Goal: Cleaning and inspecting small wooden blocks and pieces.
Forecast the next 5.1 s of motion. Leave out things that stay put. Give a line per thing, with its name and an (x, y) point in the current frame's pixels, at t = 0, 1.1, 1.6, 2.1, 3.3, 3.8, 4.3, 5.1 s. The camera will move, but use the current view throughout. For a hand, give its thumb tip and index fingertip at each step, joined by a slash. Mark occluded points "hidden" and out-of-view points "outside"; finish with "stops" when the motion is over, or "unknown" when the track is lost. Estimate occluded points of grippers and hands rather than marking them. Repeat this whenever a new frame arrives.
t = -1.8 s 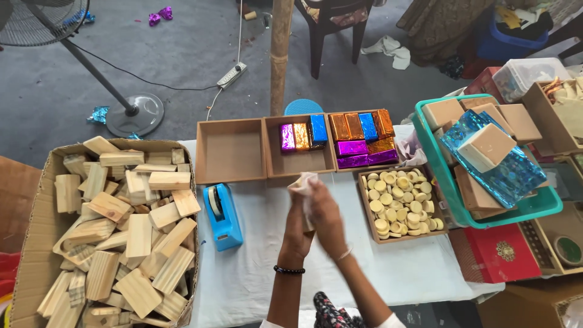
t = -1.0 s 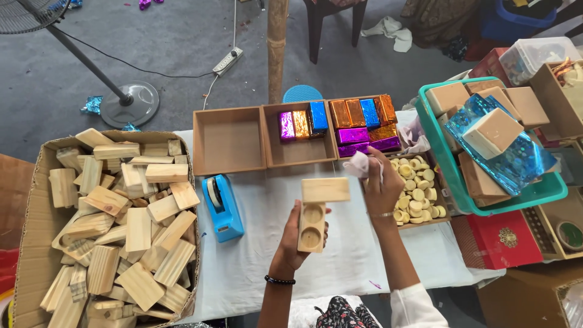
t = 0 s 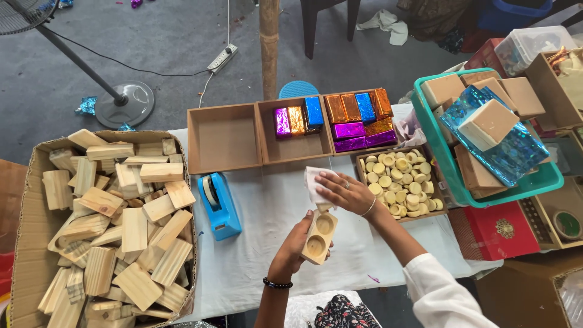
wooden two-well box with swivel lid: (323, 226) (321, 234) (329, 225) (325, 223) (298, 216) (312, 238) (323, 231) (321, 231)
pale pink wiping cloth: (318, 186) (322, 213) (336, 206) (331, 206) (323, 183) (315, 217) (338, 189) (335, 180)
left hand: (309, 211)/(329, 223) (301, 223)/(322, 235) unknown
right hand: (330, 196)/(318, 185) (321, 209)/(306, 197) (336, 205)/(322, 190) (330, 204)/(317, 189) (328, 191)/(327, 171) (319, 218)/(299, 201) (328, 190)/(329, 175) (332, 182)/(327, 179)

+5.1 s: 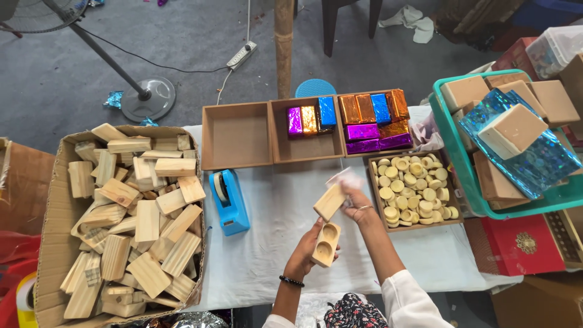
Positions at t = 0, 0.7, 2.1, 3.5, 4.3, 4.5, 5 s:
wooden two-well box with swivel lid: (329, 231) (318, 226) (333, 223) (337, 234) (338, 230) (336, 231) (343, 245)
pale pink wiping cloth: (346, 180) (335, 233) (340, 221) (341, 234) (343, 234) (342, 231) (328, 223)
left hand: (319, 218)/(333, 232) (303, 211)/(323, 209) (323, 220)/(339, 219) (329, 215)/(351, 232) (329, 222)/(341, 217) (325, 218)/(347, 221) (337, 226)/(358, 241)
right hand: (343, 183)/(338, 180) (341, 236)/(321, 219) (346, 220)/(345, 206) (344, 238)/(345, 233) (347, 231)/(347, 228) (344, 229)/(348, 222) (354, 252)/(349, 248)

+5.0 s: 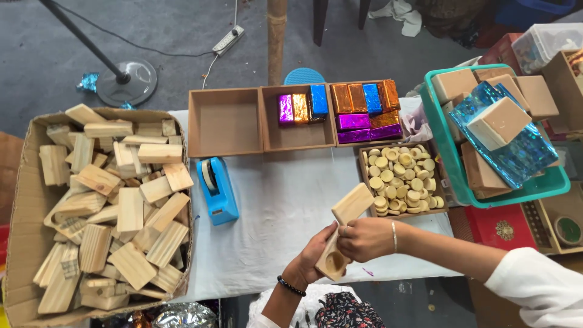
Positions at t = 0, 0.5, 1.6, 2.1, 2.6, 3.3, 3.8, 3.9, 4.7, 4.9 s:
wooden two-well box with swivel lid: (338, 240) (307, 210) (314, 210) (324, 209) (327, 216) (326, 224) (322, 212) (320, 211) (310, 207) (310, 209)
pale pink wiping cloth: (323, 218) (310, 210) (319, 206) (329, 209) (331, 214) (332, 221) (325, 215) (325, 214) (320, 220) (315, 232)
left hand: (332, 220)/(353, 235) (293, 202)/(313, 201) (303, 196)/(324, 198) (314, 200)/(331, 200) (316, 201)/(337, 209) (318, 208)/(339, 217) (309, 203)/(323, 201) (308, 200)/(324, 203) (291, 198)/(314, 196) (290, 201)/(313, 197)
right hand: (349, 246)/(345, 242) (320, 225)/(314, 214) (332, 216)/(319, 207) (330, 212)/(333, 215) (342, 223)/(329, 211) (345, 229)/(328, 217) (329, 214)/(328, 223) (326, 217)/(324, 222) (329, 230)/(329, 223) (321, 238)/(320, 230)

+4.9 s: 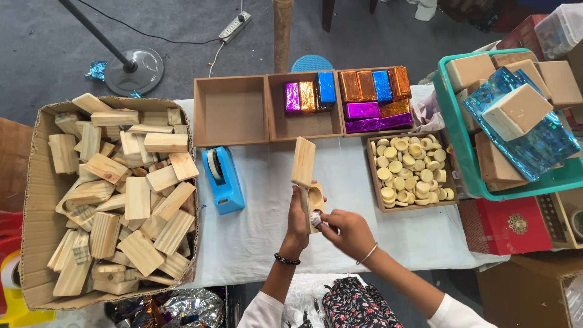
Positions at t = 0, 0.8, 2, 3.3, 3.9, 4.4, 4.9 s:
wooden two-well box with swivel lid: (311, 195) (309, 196) (312, 199) (299, 202) (296, 208) (282, 214) (284, 215)
pale pink wiping cloth: (316, 219) (316, 217) (316, 219) (307, 223) (306, 227) (335, 208) (321, 202)
left hand: (291, 187)/(314, 183) (289, 191)/(311, 184) (294, 192)/(317, 189) (284, 197)/(303, 193) (282, 203)/(296, 198) (269, 208)/(284, 205) (270, 211)/(284, 206)
right hand: (321, 225)/(321, 217) (320, 227)/(319, 215) (321, 226)/(313, 218) (311, 221)/(313, 231) (308, 224)/(309, 221) (336, 192)/(334, 187) (323, 209)/(327, 186)

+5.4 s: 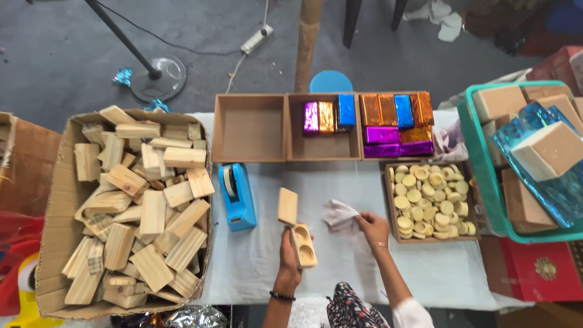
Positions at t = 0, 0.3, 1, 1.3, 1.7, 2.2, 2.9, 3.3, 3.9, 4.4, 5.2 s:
wooden two-well box with swivel lid: (300, 235) (319, 236) (336, 263) (323, 248) (334, 241) (320, 256) (328, 252) (296, 239) (295, 245) (294, 240) (298, 236)
pale pink wiping cloth: (340, 216) (371, 199) (355, 200) (374, 213) (349, 227) (367, 237) (362, 228) (365, 238) stops
left hand: (283, 227)/(298, 222) (305, 226)/(323, 223) (328, 246)/(346, 256) (317, 238)/(332, 238) (343, 253)/(332, 238) (320, 266)/(298, 233) (333, 257)/(314, 237) (302, 242)/(283, 234) (285, 240)/(303, 238) (279, 236)/(300, 235) (285, 234)/(302, 233)
right hand: (357, 215)/(358, 215) (383, 200)/(378, 202) (351, 190)/(351, 191) (397, 194)/(371, 190) (342, 219)/(341, 210) (357, 257)/(365, 215) (354, 245)/(347, 229) (375, 257)/(371, 234) stops

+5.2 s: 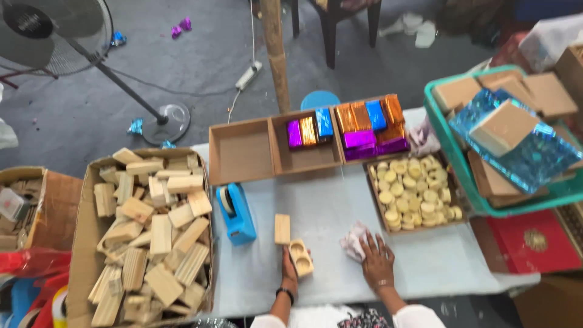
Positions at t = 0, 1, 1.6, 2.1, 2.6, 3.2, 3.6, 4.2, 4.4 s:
wooden two-well box with swivel lid: (296, 249) (301, 243) (309, 223) (307, 231) (355, 262) (311, 210) (322, 188) (346, 204) (340, 206)
pale pink wiping cloth: (355, 241) (302, 242) (315, 222) (313, 225) (365, 264) (319, 207) (322, 194) (338, 205) (330, 206)
left hand: (283, 248)/(301, 245) (291, 245)/(302, 241) (300, 226)/(304, 219) (313, 221)/(307, 219) (356, 265)/(363, 255) (309, 206)/(305, 193) (316, 194)/(305, 188) (341, 217)/(337, 205) (334, 213)/(337, 208)
right hand: (367, 257)/(360, 237) (313, 246)/(310, 237) (311, 225)/(316, 214) (315, 221)/(319, 211) (361, 271)/(368, 250) (323, 222)/(322, 195) (337, 203)/(317, 195) (365, 221)/(347, 206) (347, 236)/(353, 207)

